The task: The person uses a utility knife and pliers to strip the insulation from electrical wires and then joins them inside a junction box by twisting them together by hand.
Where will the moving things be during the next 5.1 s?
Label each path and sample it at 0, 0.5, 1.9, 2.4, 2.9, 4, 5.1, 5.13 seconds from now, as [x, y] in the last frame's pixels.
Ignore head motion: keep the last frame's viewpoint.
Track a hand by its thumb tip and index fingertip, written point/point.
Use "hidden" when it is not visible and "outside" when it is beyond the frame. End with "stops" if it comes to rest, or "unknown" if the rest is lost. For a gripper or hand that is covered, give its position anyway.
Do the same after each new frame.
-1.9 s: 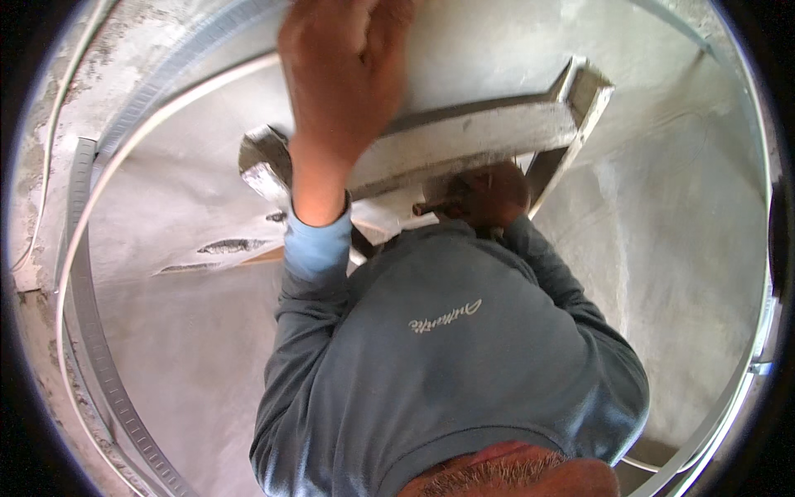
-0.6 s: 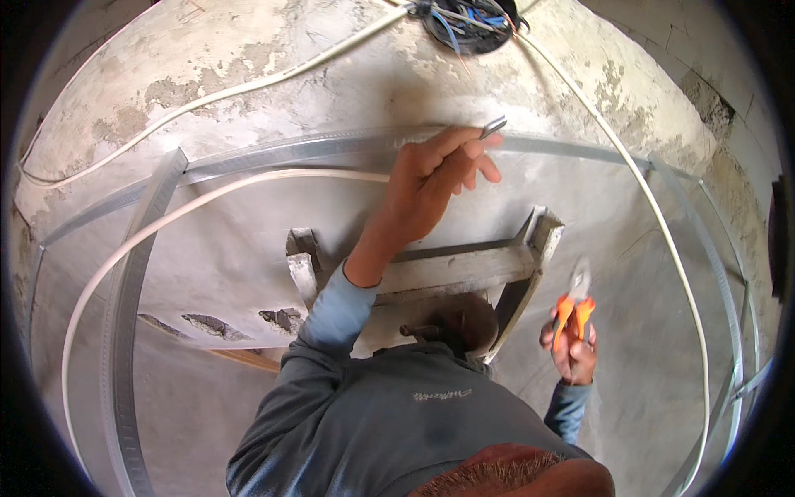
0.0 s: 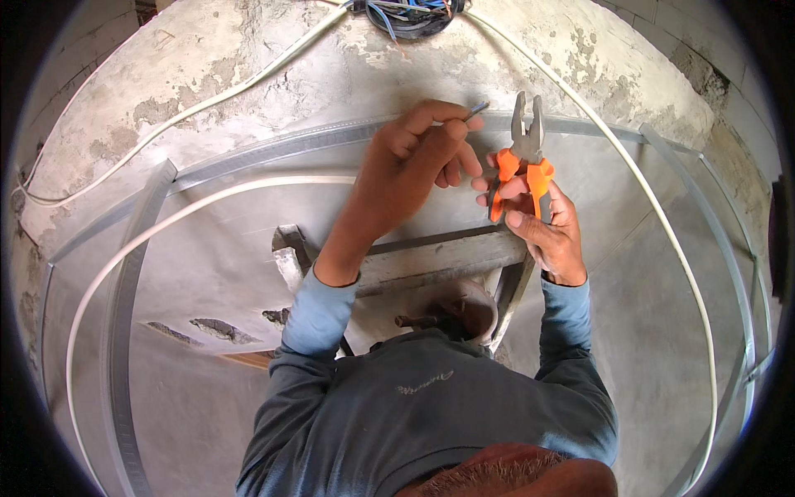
orange-handled pliers: [524, 162] [512, 135] [489, 137] [481, 131] [503, 113] [447, 134] stops
white sheathed electrical cable: [168, 221] [156, 228] [161, 203] [160, 211] [152, 227] [138, 221] [128, 220] [126, 221]
left hand: [458, 129]/[474, 135] [464, 120]/[469, 124] [500, 168]/[464, 138] [488, 154]/[448, 148] [451, 143]/[416, 160] [415, 125]/[416, 123] [460, 169]/[421, 135] [464, 176]/[419, 136]
right hand: [508, 214]/[502, 186] [498, 177]/[504, 130] [481, 178]/[480, 149] [465, 168]/[468, 142] [462, 141]/[461, 129] [437, 184]/[431, 154] [451, 180]/[444, 140] [449, 180]/[443, 141]

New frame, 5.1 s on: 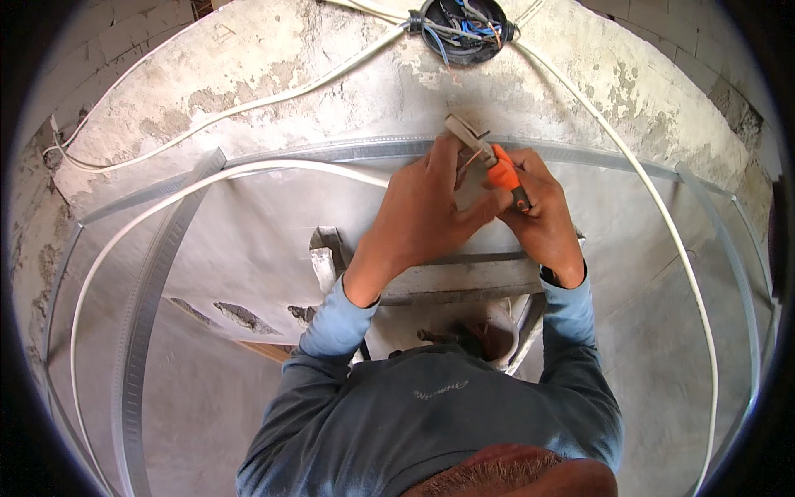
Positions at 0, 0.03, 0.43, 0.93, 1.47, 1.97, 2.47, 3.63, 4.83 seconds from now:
orange-handled pliers: [493, 162] [492, 162] [505, 161] [579, 180] [501, 346] [476, 335] stops
white sheathed electrical cable: [174, 199] [172, 200] [173, 199] [179, 196] [181, 204] [163, 201] [138, 191] hidden hidden
left hand: [498, 194]/[464, 157] [501, 200]/[462, 157] [512, 190]/[469, 164] [525, 219]/[495, 210] [473, 204]/[487, 177] [428, 119]/[430, 98] [465, 152]/[458, 138] unknown
right hand: [488, 203]/[486, 163] [487, 203]/[484, 165] [481, 206]/[485, 167] [536, 194]/[544, 173] [506, 364]/[507, 349] [475, 347]/[483, 335] [527, 255]/[521, 238] outside outside

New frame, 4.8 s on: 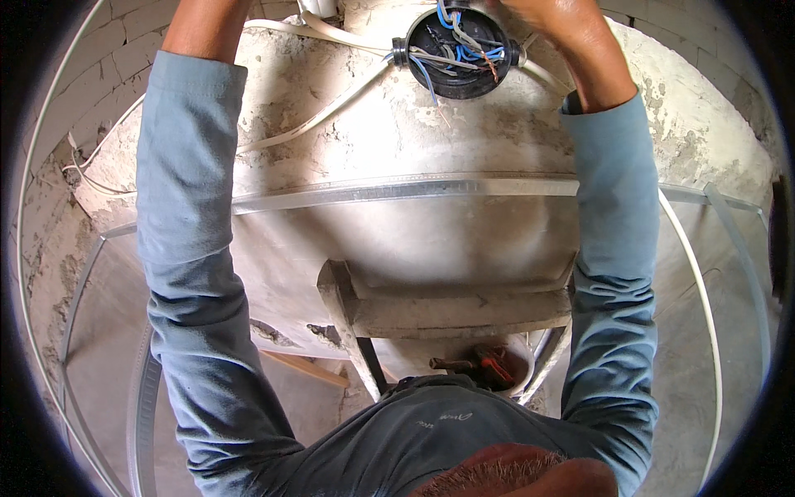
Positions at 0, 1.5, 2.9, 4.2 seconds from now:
white sheathed electrical cable: hidden [56, 112] hidden [71, 146]
bunch of grey and blue wires: [465, 50] [458, 40] [449, 32] [456, 30]
right hand: outside [455, 27]/[468, 7] [452, 91]/[439, 44] [452, 89]/[437, 51]

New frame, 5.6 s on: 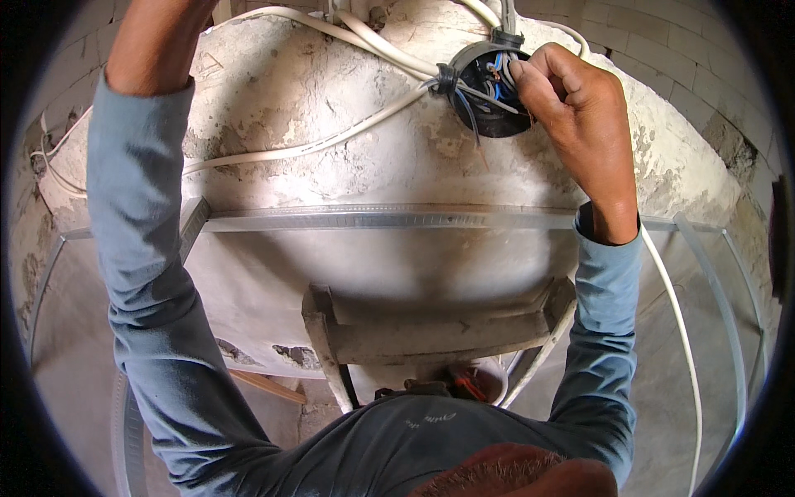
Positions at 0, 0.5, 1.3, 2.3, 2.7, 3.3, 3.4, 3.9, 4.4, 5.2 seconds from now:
white sheathed electrical cable: hidden hidden [75, 160] [91, 182] [74, 157] [94, 154] [95, 156] [92, 171] [109, 148] [72, 123]
bunch of grey and blue wires: [499, 82] [507, 89] [510, 83] [511, 89] [515, 96] [511, 97] [514, 92] [517, 91] [524, 105] [522, 99]
left hand: outside outside outside [502, 4]/[505, 36] [517, 49]/[507, 50] [488, 50]/[500, 22] [463, 24]/[471, 2] [502, 81]/[501, 49] [491, 93]/[507, 89] [527, 80]/[527, 67]
right hand: [519, 68]/[541, 93] [539, 105]/[570, 125] [558, 67]/[571, 106] [551, 83]/[561, 120] [580, 21]/[587, 67] [583, 24]/[585, 55] [554, 104]/[567, 100] [528, 128]/[533, 129] [534, 127]/[532, 128] [566, 102]/[536, 121]

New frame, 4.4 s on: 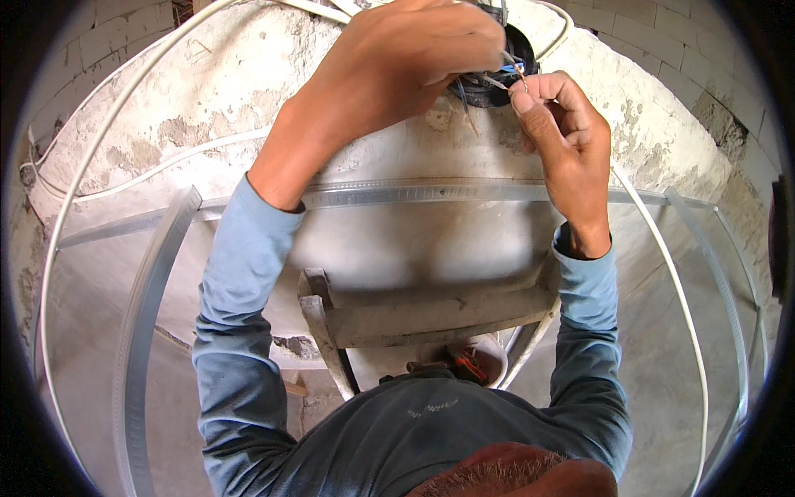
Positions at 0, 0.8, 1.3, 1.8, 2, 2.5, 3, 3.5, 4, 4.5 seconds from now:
white sheathed electrical cable: [97, 137] [58, 113] [75, 99] [79, 93] [78, 92] hidden hidden hidden hidden hidden
bunch of grey and blue wires: [507, 72] [505, 66] [503, 63] [503, 61] [506, 63] [510, 51] [512, 65] [504, 76] [507, 78] [500, 79]
left hand: [473, 62]/[489, 56] [508, 46]/[507, 35] [485, 19]/[499, 17] [509, 27]/[503, 25] [511, 19]/[503, 23] [477, 78]/[491, 52] [485, 39]/[472, 29] [500, 48]/[496, 46] [517, 49]/[502, 54] [496, 43]/[475, 51]
right hand: [518, 94]/[516, 96] [548, 67]/[520, 88] [569, 57]/[520, 94] [566, 8]/[524, 64] [574, 9]/[527, 48] [559, 49]/[545, 50] [544, 58]/[535, 67] [533, 69]/[526, 79] [524, 103]/[521, 84] [512, 98]/[517, 98]

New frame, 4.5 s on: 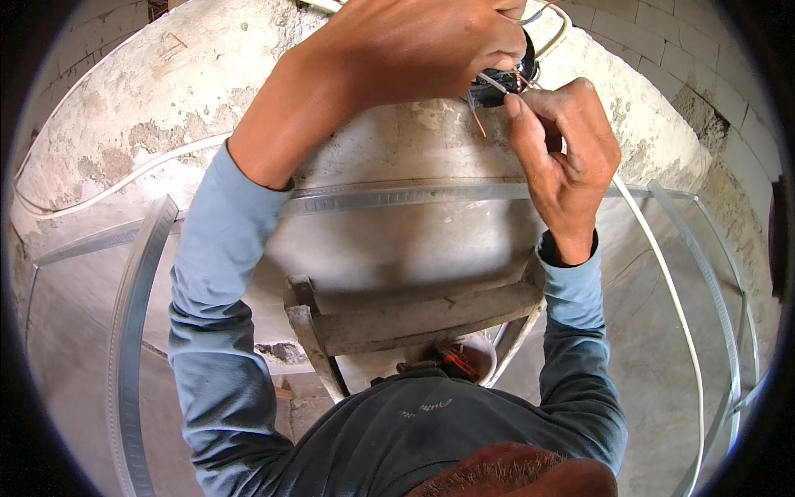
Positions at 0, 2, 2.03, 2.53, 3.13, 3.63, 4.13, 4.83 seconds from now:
orange-handled pliers: [460, 362] [473, 355] [479, 355] [525, 239] [516, 109] [510, 97] [509, 109] [513, 110]
bunch of grey and blue wires: [504, 80] [513, 62] [513, 62] [497, 56] [495, 62] [480, 60] [523, 73] [520, 68]
left hand: [503, 43]/[480, 50] [470, 95]/[492, 85] [466, 91]/[488, 80] [460, 55]/[464, 44] [474, 58]/[469, 45] [473, 59]/[450, 34] [472, 93]/[465, 71] [499, 103]/[480, 87]
right hand: [515, 100]/[521, 100] [482, 374]/[474, 361] [488, 376]/[480, 361] [515, 292]/[514, 267] [503, 175]/[520, 117] [516, 162]/[525, 108] [508, 172]/[515, 132] [499, 174]/[483, 126]

